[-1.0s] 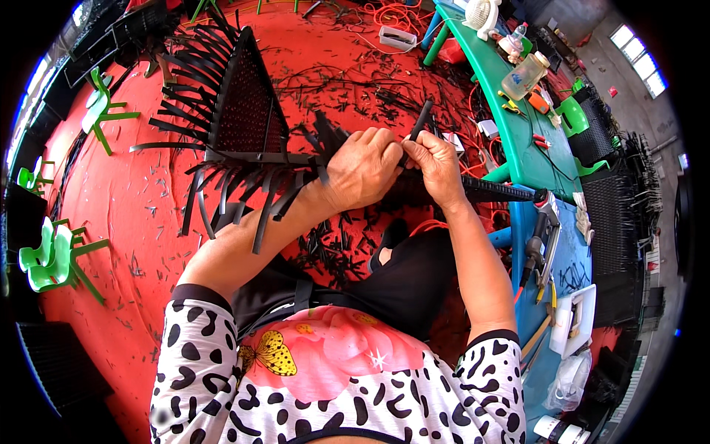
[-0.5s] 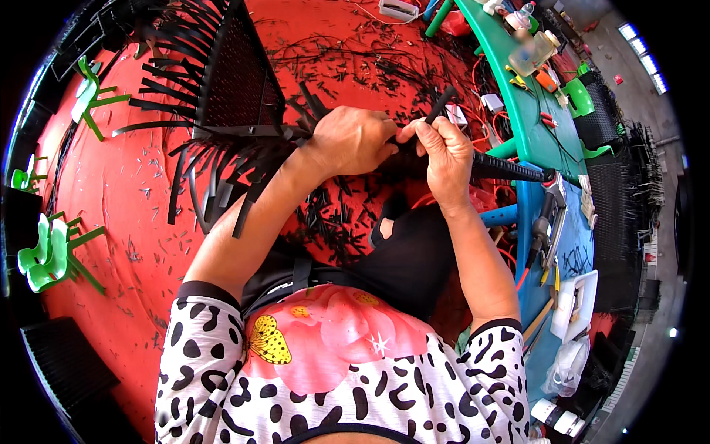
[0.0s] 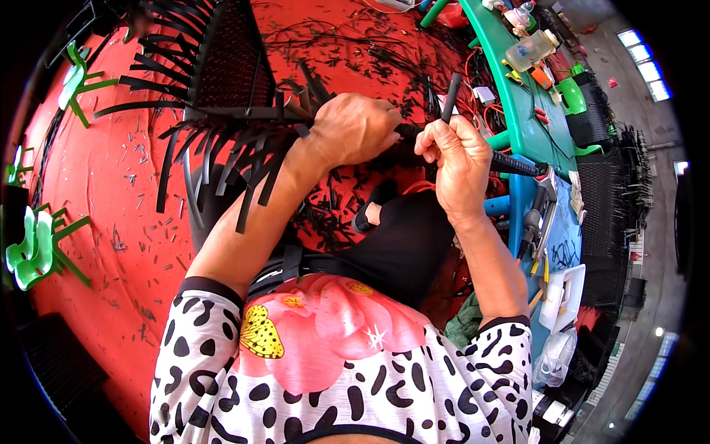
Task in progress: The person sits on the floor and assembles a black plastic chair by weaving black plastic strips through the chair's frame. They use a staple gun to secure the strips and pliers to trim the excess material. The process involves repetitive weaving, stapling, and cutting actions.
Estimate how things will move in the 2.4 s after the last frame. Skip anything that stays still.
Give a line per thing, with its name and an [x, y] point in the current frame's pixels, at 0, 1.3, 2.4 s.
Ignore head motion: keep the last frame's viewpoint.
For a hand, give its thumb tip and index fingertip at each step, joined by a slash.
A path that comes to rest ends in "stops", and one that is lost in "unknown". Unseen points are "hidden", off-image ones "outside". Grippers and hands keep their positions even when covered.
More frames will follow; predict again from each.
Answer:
black plastic strip: [450, 100] [386, 55] hidden
black woven chair frame: [257, 105] [265, 101] [271, 93]
left hand: [391, 139]/[386, 124] [386, 138]/[385, 120] [386, 127]/[403, 110]
right hand: [436, 117]/[433, 143] [384, 68]/[396, 77] [379, 90]/[390, 93]

